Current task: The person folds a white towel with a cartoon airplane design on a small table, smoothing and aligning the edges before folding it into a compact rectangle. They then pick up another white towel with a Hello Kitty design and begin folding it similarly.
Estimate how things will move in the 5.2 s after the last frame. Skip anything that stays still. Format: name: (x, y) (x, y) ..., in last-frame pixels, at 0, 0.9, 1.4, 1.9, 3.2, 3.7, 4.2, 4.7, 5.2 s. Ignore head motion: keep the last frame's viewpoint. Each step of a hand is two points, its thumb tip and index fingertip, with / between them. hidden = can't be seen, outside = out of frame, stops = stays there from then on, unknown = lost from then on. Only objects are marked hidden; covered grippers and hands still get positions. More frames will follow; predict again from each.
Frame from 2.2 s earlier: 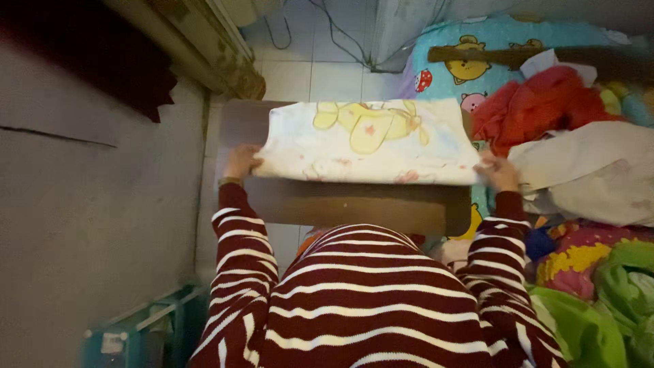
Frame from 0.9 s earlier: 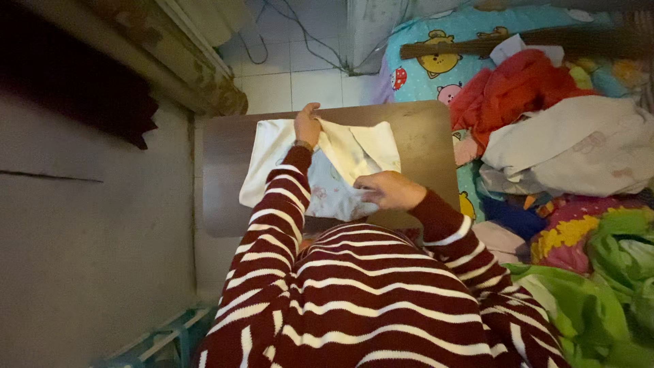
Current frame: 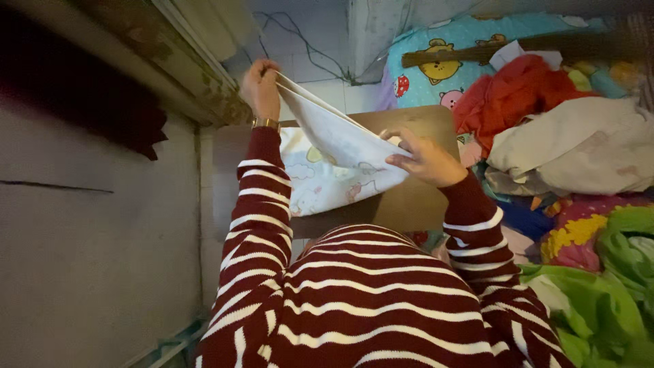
white cartoon-print towel: (337, 158) (328, 159) (307, 127) (320, 159) (321, 154) (326, 155) (400, 127) (401, 126) (392, 86)
left hand: (271, 73)/(276, 71) (340, 117)/(341, 117) (270, 70)/(282, 68) (347, 131)/(345, 104) (341, 122)/(338, 117) (336, 119)/(337, 106) (257, 133)/(256, 112) (233, 110)/(239, 99) (243, 65)/(224, 34)
right hand: (388, 161)/(386, 141) (367, 141)/(365, 128) (368, 141)/(381, 135) (355, 124)/(353, 109) (364, 129)/(364, 112) (380, 106)/(377, 99) (536, 63)/(543, 51) (570, 63)/(587, 47) (566, 33)/(605, 16)

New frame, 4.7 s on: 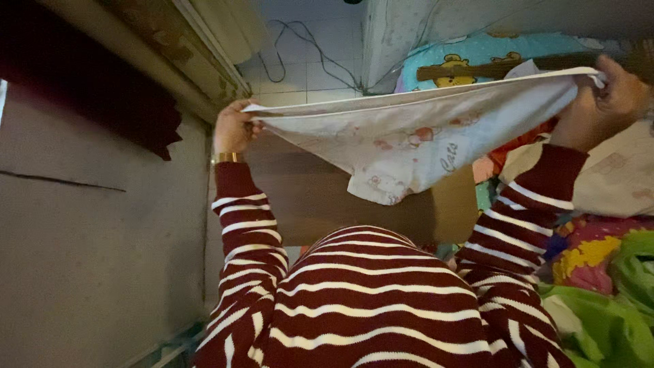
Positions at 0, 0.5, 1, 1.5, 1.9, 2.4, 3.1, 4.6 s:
white cartoon-print towel: (414, 133) (406, 93) (411, 111) (379, 156) (384, 159) (365, 169) (365, 165) (363, 172)
left hand: (249, 112)/(255, 101) (261, 68)/(244, 38) (215, 88)/(218, 78) (255, 128)/(252, 133) (304, 127)/(303, 127) (377, 147)/(373, 129) (383, 139)/(376, 133) (388, 149)/(379, 132)
right hand: (588, 77)/(606, 61) (584, 46)/(625, 31) (611, 119)/(606, 114) (492, 174)/(493, 173) (465, 162)/(471, 162) (396, 130)/(404, 118) (390, 141)/(396, 133) (398, 146)/(393, 137)

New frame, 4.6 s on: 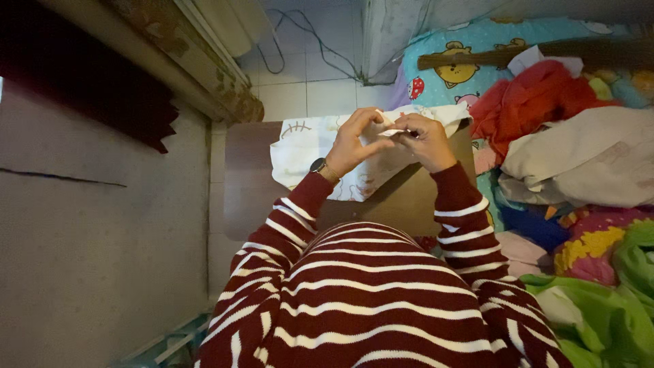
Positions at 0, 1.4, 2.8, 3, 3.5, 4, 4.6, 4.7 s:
white cartoon-print towel: (363, 164) (368, 110) (363, 147) (360, 155) (357, 157) (356, 141) (354, 147) (353, 148)
left hand: (389, 140)/(380, 123) (248, 85)/(240, 82) (252, 149)/(258, 146) (263, 170)/(266, 167) (257, 160)/(254, 154) (292, 169)/(290, 157) (277, 172)/(259, 160) (275, 173)/(261, 160)
right hand: (399, 137)/(394, 128) (534, 83)/(543, 75) (490, 175)/(480, 164) (462, 199)/(462, 189) (469, 193)/(471, 183) (417, 173)/(431, 153) (433, 173)/(443, 169) (432, 180)/(444, 176)

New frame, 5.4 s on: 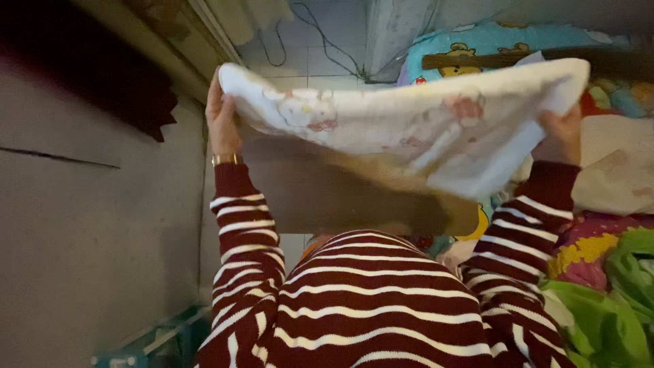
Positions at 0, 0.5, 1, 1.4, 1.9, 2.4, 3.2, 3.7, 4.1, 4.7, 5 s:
white cartoon-print towel: (409, 123) (386, 114) (371, 148) (369, 154) (368, 161) (371, 166) (365, 171) (362, 174) (364, 177) stops
left hand: (231, 95)/(223, 80) (240, 89)/(223, 68) (265, 163)/(263, 159) (273, 169)/(268, 169) (261, 199)/(251, 195) (353, 188)/(340, 158) (349, 208)/(337, 177) (335, 208)/(311, 180) (299, 169)/(284, 162) (274, 154)/(258, 147) (270, 146)/(256, 148)
right hand: (549, 110)/(543, 98) (519, 80)/(522, 72) (467, 169)/(476, 169) (461, 176)/(462, 179) (462, 194)/(463, 204) (451, 195)/(451, 197) (456, 179)/(454, 175) (446, 168)/(446, 159) (441, 144)/(449, 133) (443, 141)/(443, 131) (453, 129)/(454, 129)

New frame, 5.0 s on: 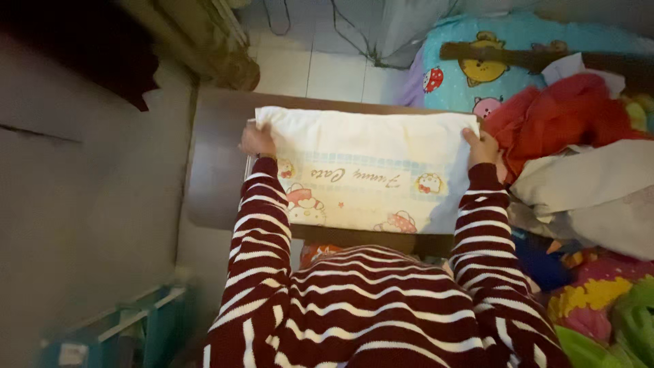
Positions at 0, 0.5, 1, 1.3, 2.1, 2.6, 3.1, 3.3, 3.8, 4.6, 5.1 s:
white cartoon-print towel: (366, 170) (369, 174) (372, 170) (369, 169) (369, 164) (372, 164) (370, 155) (370, 155) (370, 155) (368, 140) (387, 61)
left hand: (270, 124)/(255, 124) (260, 122)/(254, 125) (262, 125)/(254, 132) (266, 170)/(258, 174) (270, 195)/(256, 188) (270, 178)/(250, 167) (356, 160)/(349, 134) (337, 148)/(325, 123) (362, 120)/(355, 98) (312, 84)/(314, 79) (272, 40)/(281, 38)
right hand: (465, 131)/(466, 131) (473, 128)/(477, 132) (404, 154)/(419, 131) (431, 169)/(454, 151) (458, 205)/(466, 200) (454, 191)/(474, 168) (374, 163)/(382, 138) (395, 153)/(411, 131) (378, 125)/(383, 102) (425, 95)/(422, 83) (473, 51)/(475, 48)

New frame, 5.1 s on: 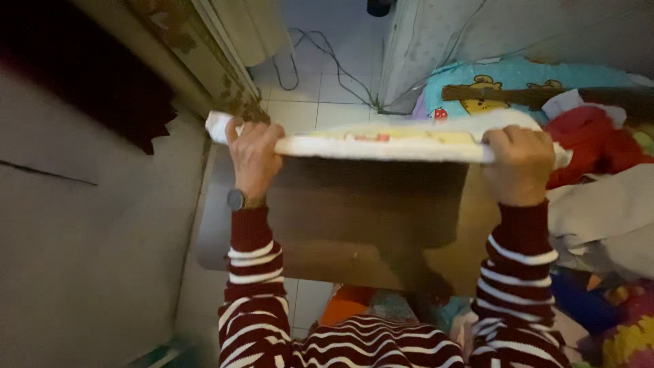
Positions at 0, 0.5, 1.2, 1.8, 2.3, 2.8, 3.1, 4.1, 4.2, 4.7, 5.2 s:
white cartoon-print towel: (388, 141) (360, 200) (355, 203) (357, 202) (357, 211) (357, 214) (357, 214) (362, 214) stops
left hand: (271, 143)/(279, 142) (335, 225)/(321, 211) (319, 224)/(307, 204) (323, 241)/(332, 225) (285, 238)/(289, 234) (356, 219)/(354, 198) (341, 207)/(329, 186) (264, 230)/(250, 239) (263, 231)/(252, 243) (270, 241)/(252, 245) (264, 235)/(261, 226)
right hand: (483, 147)/(484, 146) (400, 241)/(406, 225) (457, 216)/(479, 209) (475, 198)/(484, 199) (480, 227)/(491, 216) (374, 218)/(379, 195) (382, 202)/(392, 180) (463, 220)/(478, 226) (466, 218)/(480, 222) (435, 223)/(453, 206) (315, 260)/(316, 228)

